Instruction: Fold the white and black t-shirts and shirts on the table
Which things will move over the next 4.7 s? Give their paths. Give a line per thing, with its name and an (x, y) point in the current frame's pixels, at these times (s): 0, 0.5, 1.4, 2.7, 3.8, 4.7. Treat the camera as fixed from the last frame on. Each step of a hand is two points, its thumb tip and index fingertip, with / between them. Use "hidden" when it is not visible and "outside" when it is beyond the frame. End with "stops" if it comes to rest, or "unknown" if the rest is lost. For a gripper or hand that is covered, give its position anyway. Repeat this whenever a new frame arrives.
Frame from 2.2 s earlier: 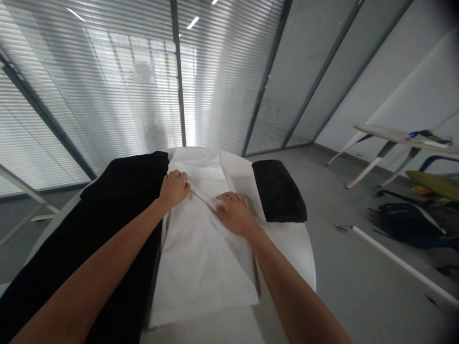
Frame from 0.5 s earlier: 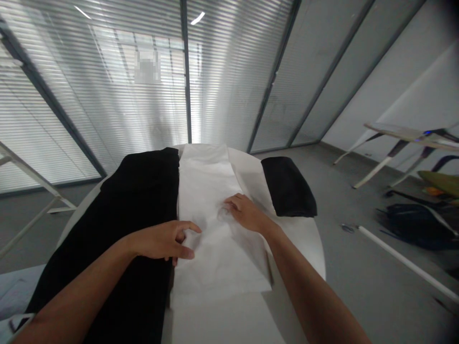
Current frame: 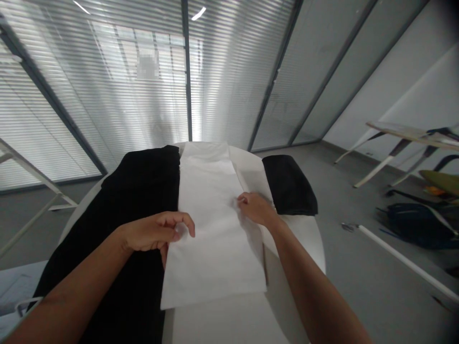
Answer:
white t-shirt: (212, 220) (213, 220) (211, 207) (212, 211) (212, 210) (215, 216)
left hand: (184, 241)/(193, 238) (188, 238)/(196, 237) (189, 216)/(194, 209) (188, 220)/(199, 206) (167, 194)/(169, 197) (188, 269)/(198, 242)
right hand: (241, 201)/(238, 202) (242, 206)/(244, 197) (235, 205)/(237, 194) (227, 245)/(211, 210) (263, 197)/(252, 194) (246, 226)/(253, 223)

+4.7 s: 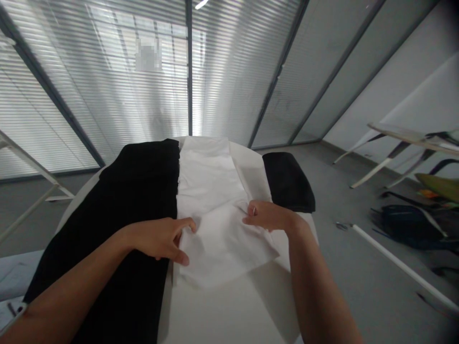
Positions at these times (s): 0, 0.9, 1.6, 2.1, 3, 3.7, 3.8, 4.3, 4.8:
white t-shirt: (214, 210) (215, 214) (214, 217) (214, 217) (212, 221) (212, 224) (213, 231) (215, 236) (217, 237)
left hand: (186, 260)/(197, 235) (183, 267)/(192, 265) (170, 262)/(183, 277) (167, 262)/(180, 277) (185, 204)/(182, 212) (186, 218)/(172, 227) (186, 224)/(169, 232) (187, 218)/(169, 232) (183, 213)/(174, 220)
right hand: (244, 221)/(251, 218) (247, 204)/(250, 203) (250, 229)/(240, 197) (254, 218)/(245, 198) unknown

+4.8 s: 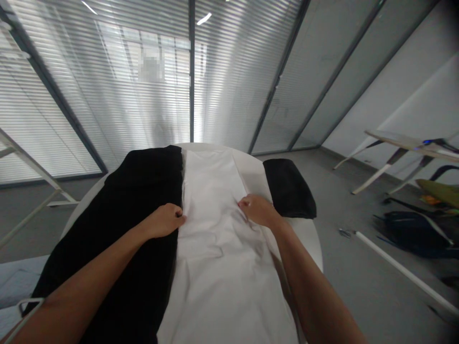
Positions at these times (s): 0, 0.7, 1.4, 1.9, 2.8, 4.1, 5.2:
white t-shirt: (219, 243) (221, 245) (220, 248) (221, 252) (222, 257) stops
left hand: (187, 218)/(178, 225) (187, 213)/(177, 223) (188, 216)/(176, 224) (190, 217)/(173, 227) (189, 209)/(173, 221) (185, 192)/(182, 201) (186, 192)/(185, 188)
right hand: (242, 204)/(241, 209) (244, 202)/(246, 197) (250, 209)/(247, 209) (249, 214)/(245, 216) (247, 209)/(243, 202) (245, 196)/(248, 184) (247, 198)/(245, 186)

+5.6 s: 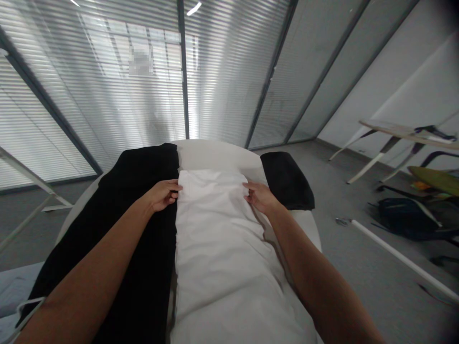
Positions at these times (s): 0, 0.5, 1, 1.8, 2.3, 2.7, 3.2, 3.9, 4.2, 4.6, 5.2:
white t-shirt: (224, 253) (225, 256) (226, 263) stops
left hand: (184, 190)/(183, 184) (180, 196)/(182, 185) (182, 185)/(186, 183) (190, 195)/(193, 193) (189, 194)/(192, 194) (185, 199)/(189, 193) (186, 187)/(190, 188) (184, 198)/(189, 196) (182, 202)/(190, 202) (186, 190)/(189, 193) (185, 204)/(195, 192)
right hand: (243, 184)/(244, 182) (250, 188)/(253, 185) (245, 184)/(244, 179) (232, 197)/(230, 190) (228, 197)/(230, 187) (246, 195)/(242, 193) (252, 184)/(252, 179) (221, 217)/(220, 212) (226, 214)/(226, 215) (237, 195)/(240, 200) (249, 194)/(247, 190)

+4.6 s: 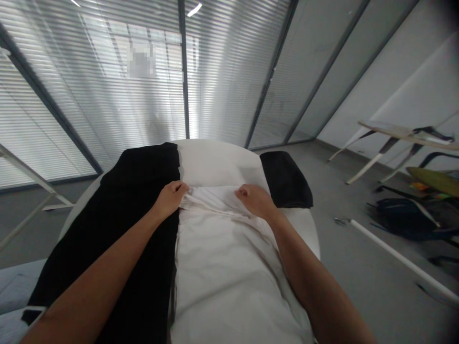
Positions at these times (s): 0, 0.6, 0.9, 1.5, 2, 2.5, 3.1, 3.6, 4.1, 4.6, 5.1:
left hand: (187, 188)/(189, 192) (185, 202)/(196, 191) (190, 202)/(195, 190) (186, 191)/(188, 188) (189, 194)/(189, 194) (187, 192)/(184, 188) (183, 191)/(182, 187) (181, 179)/(174, 180) (182, 184)/(178, 171) (187, 187)/(186, 183) (187, 183)/(186, 177)
right hand: (236, 193)/(239, 199) (248, 192)/(247, 189) (236, 193)/(234, 185) (245, 188)/(247, 191) (246, 183)/(247, 185) (249, 180)/(249, 181) (248, 179)/(249, 178) (255, 172)/(256, 173) (252, 173)/(251, 175) (252, 174)/(252, 175) (242, 180)/(241, 175)

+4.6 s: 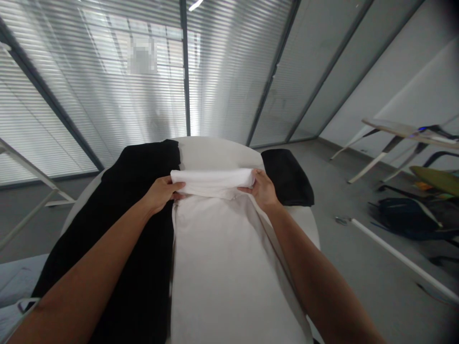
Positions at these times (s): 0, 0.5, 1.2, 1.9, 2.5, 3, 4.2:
white t-shirt: (225, 252) (225, 251) (223, 252) (226, 262) (225, 261) (225, 262) (226, 256)
left hand: (188, 184)/(186, 180) (188, 180)/(187, 174) (185, 185)/(180, 181) (178, 215)/(183, 203) (175, 189)/(177, 188) (182, 194)/(183, 194) (183, 184)/(187, 175)
right hand: (253, 172)/(253, 173) (243, 178)/(242, 173) (248, 176)/(246, 172) (256, 195)/(248, 197) (246, 189)/(241, 187) (242, 193)/(239, 187) (233, 189)/(229, 179)

